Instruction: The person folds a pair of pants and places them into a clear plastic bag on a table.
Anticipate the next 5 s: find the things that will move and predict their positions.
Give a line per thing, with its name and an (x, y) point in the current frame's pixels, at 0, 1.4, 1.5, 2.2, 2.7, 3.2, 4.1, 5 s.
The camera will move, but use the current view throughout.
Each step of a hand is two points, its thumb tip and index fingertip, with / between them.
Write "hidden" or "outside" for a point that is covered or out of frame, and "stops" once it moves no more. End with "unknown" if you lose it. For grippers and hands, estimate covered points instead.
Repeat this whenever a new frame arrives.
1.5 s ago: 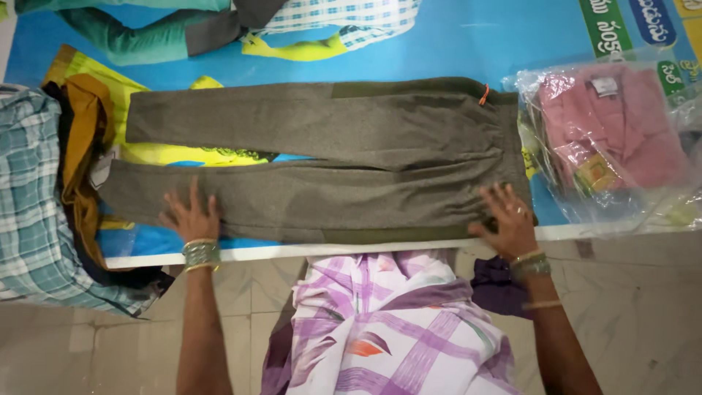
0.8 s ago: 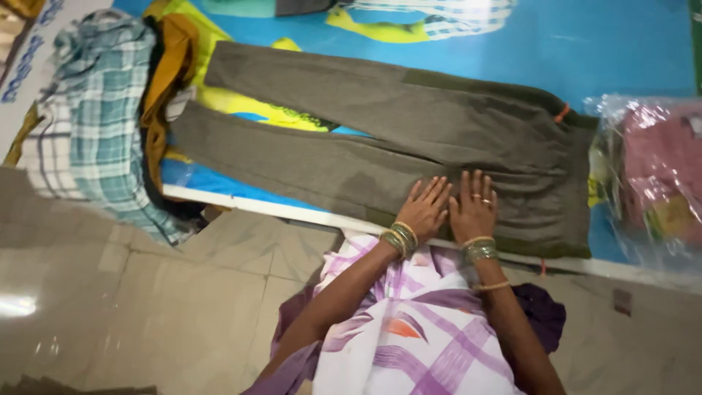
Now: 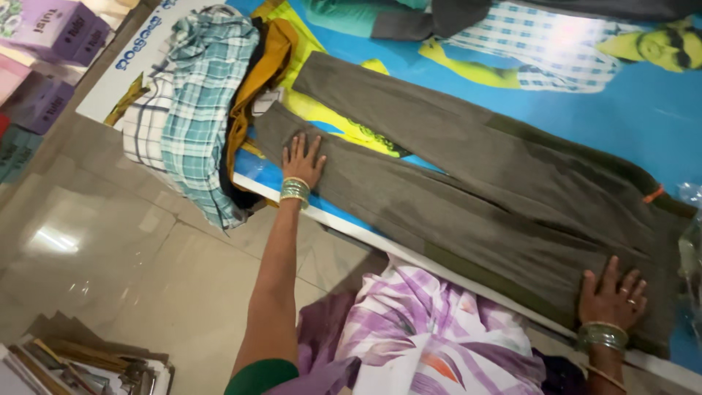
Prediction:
left hand: (325, 158)/(319, 136) (263, 133)/(245, 122) (284, 134)/(266, 116) (425, 185)/(427, 164) (529, 245)/(550, 229) (539, 260)/(549, 234) (409, 145)/(396, 121) (500, 218)/(508, 207)
right hand: (588, 268)/(619, 254) (589, 273)/(618, 257) (589, 273)/(618, 256) (586, 252)/(611, 236) (580, 242)/(596, 229) (543, 174)/(568, 151) (606, 235)/(631, 220) (614, 235)/(636, 219)

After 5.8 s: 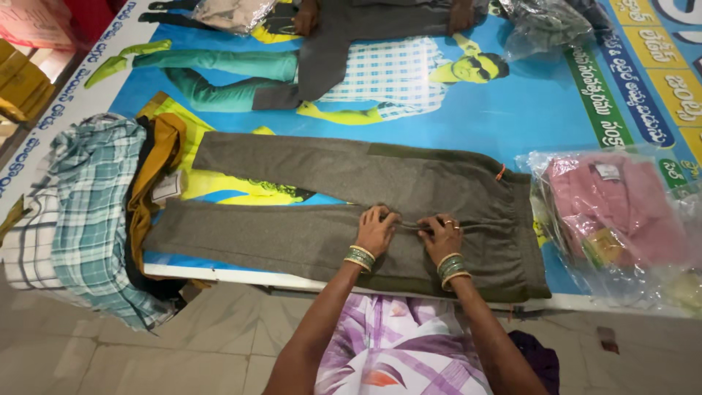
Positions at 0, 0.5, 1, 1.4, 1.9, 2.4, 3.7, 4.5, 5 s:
left hand: (394, 230)/(398, 216) (377, 221)/(369, 197) (301, 209)/(287, 189) (235, 230)/(215, 214) (225, 234)/(209, 219) (231, 230)/(211, 216) (235, 231)/(221, 211) (241, 233)/(221, 214) (227, 240)/(212, 223)
right hand: (420, 234)/(423, 220) (426, 231)/(430, 209) (426, 231)/(431, 209) (428, 231)/(432, 209) (431, 230)/(435, 207) (431, 228)/(437, 207) (478, 247)/(493, 226) (484, 248)/(500, 227) (494, 258)/(510, 239)

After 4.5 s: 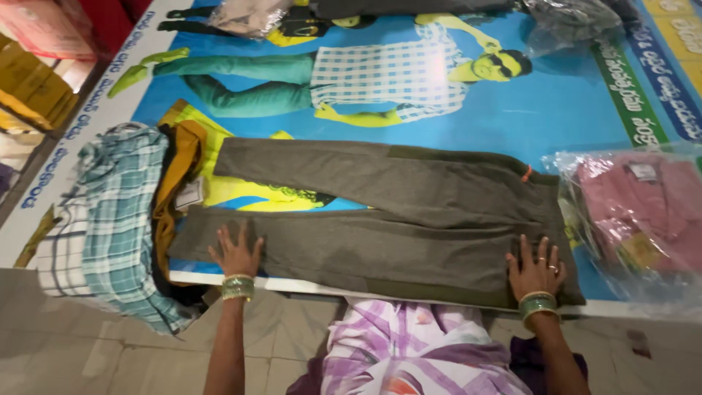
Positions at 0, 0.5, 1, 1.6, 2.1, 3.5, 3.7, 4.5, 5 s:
olive-grey track pants: (384, 217) (387, 215) (384, 214) (389, 217) (390, 222) (390, 219) (388, 220) (391, 211) (406, 193)
left hand: (261, 238)/(242, 218) (248, 244)/(232, 228) (248, 242)/(231, 225) (234, 281)/(229, 253) (221, 270)/(223, 256) (197, 255)/(200, 247) (199, 255)/(199, 247) (181, 239)/(180, 230) (201, 157)/(203, 149)
right hand: (509, 254)/(525, 232) (519, 265)/(536, 244) (520, 266)/(537, 244) (544, 315)/(536, 285) (564, 314)/(553, 291) (564, 309)/(553, 285) (568, 306)/(560, 286) (578, 273)/(585, 264) (556, 205)/(564, 198)

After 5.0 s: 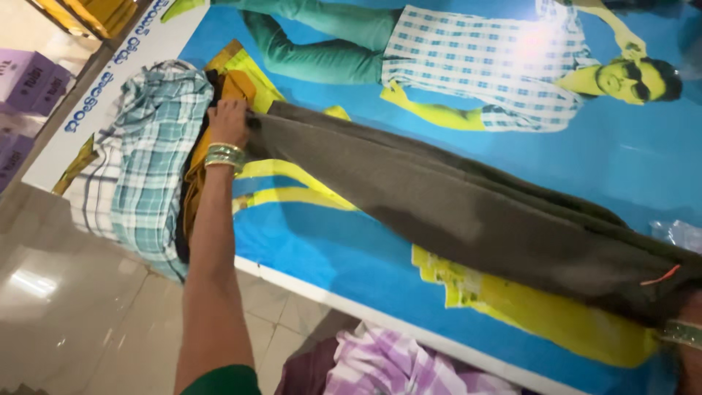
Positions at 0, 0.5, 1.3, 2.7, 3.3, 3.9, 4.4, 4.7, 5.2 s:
olive-grey track pants: (472, 214) (461, 214) (413, 288) (487, 269) (493, 266) (488, 263) (486, 260) (492, 259) (495, 264)
left hand: (244, 118)/(247, 109) (282, 125)/(267, 102) (196, 178)/(181, 160) (450, 256)/(434, 217) (451, 269)/(437, 243) (458, 270)/(455, 258) (441, 257)/(436, 242) (467, 267)/(458, 246) (464, 284)/(464, 243)
right hand: (667, 274)/(682, 269) (619, 243)/(659, 228) (622, 311)/(640, 267) (548, 292)/(566, 271) (550, 289)/(569, 270) stops

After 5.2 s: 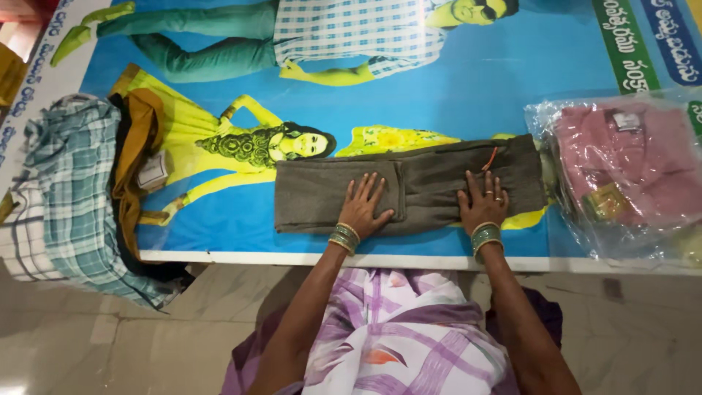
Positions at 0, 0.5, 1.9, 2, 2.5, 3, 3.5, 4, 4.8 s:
olive-grey track pants: (411, 189) (405, 190) (348, 197) (355, 180) (369, 196) (423, 142) (414, 174) (411, 183) (411, 179)
left hand: (392, 213)/(382, 179) (369, 208)/(354, 179) (312, 168)/(311, 155) (370, 152)/(362, 143) (368, 216)/(356, 188) (351, 207)/(342, 185) (328, 201)/(334, 196) (381, 210)/(364, 207) (374, 219)/(364, 217)
right hand: (461, 192)/(469, 171) (385, 200)/(391, 173) (367, 172)/(341, 175) (405, 148)/(377, 152) (410, 175)/(431, 160) (443, 124)/(443, 108) (404, 223)/(393, 195) (422, 214)/(433, 190) (430, 216)/(435, 201)

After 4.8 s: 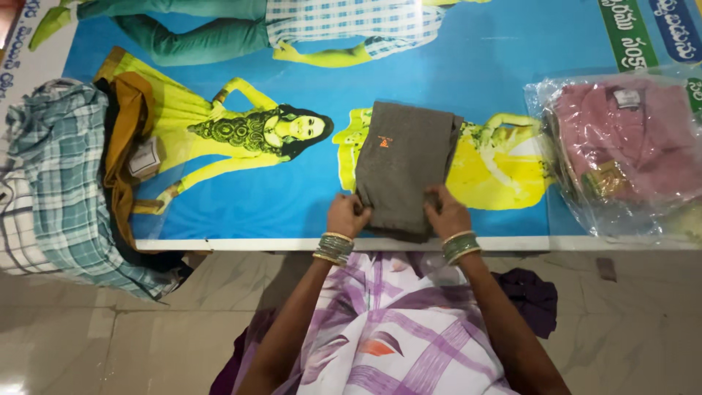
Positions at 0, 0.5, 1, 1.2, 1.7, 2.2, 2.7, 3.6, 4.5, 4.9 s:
olive-grey track pants: (406, 168) (413, 181) (411, 186) (412, 188) (416, 188) (416, 188) (415, 188) (414, 184) (404, 182) (404, 178)
left hand: (369, 209)/(359, 207) (395, 225)/(377, 202) (412, 212)/(407, 180) (408, 212)/(408, 182) (408, 213)/(410, 185) (410, 213)/(408, 180) (410, 217)/(413, 189) (408, 187)/(391, 156) (391, 268)/(401, 225) (381, 242)/(392, 215)
right hand: (426, 204)/(430, 189) (393, 187)/(399, 160) (412, 158)/(423, 132) (428, 137)/(444, 119) (442, 111)/(444, 120) (440, 113)/(444, 119) (433, 124)/(437, 111) (407, 193)/(426, 166) (407, 221)/(414, 192) (410, 249)/(403, 214)

